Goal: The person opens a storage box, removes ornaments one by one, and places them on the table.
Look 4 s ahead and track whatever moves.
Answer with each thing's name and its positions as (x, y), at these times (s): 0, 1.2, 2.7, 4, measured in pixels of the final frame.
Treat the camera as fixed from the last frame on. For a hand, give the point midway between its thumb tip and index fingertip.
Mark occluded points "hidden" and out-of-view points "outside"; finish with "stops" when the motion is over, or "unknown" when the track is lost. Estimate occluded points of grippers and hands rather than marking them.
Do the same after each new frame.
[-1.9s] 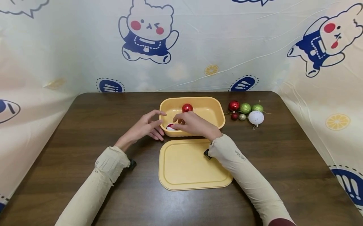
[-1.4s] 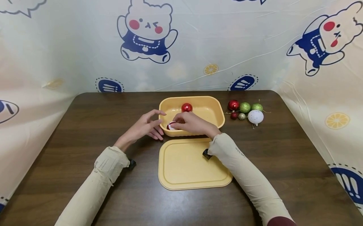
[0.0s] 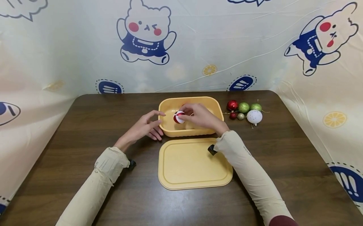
red and white striped ornament: (179, 117) (191, 114) (214, 113) (233, 119)
right hand: (173, 116) (184, 114) (208, 112) (225, 117)

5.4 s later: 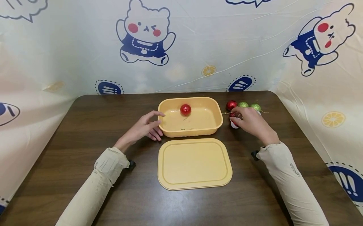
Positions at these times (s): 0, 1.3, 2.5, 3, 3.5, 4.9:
right hand: (226, 116) (195, 114) (177, 127) (177, 128) (176, 129) (159, 127)

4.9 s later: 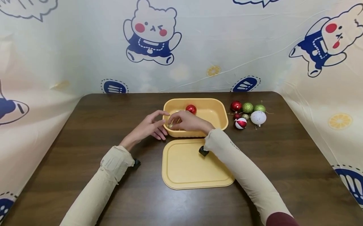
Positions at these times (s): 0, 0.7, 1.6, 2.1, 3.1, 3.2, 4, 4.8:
small gold ornament: (170, 126) (186, 115) (202, 115) (215, 115) (251, 117) (252, 118) (251, 125) hidden
right hand: (164, 127) (180, 114) (197, 113) (211, 114) (247, 117) (247, 117) (246, 123) (232, 113)

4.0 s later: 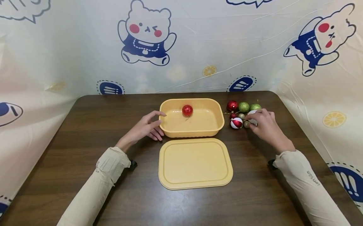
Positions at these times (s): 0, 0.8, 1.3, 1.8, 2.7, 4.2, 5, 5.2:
shiny red ornament: (187, 110) (187, 110) (187, 110) (187, 110) (185, 114) (189, 108) (199, 108) (203, 108)
right hand: (242, 122) (228, 113) (212, 107) (198, 105) (181, 114) (183, 108) (192, 107) (197, 108)

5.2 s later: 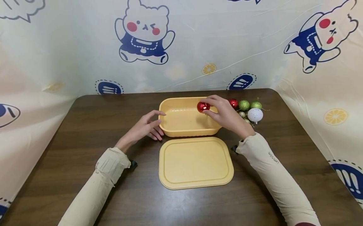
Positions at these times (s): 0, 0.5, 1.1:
shiny red ornament: (203, 107) (215, 107) (238, 114)
right hand: (196, 107) (209, 107) (233, 115)

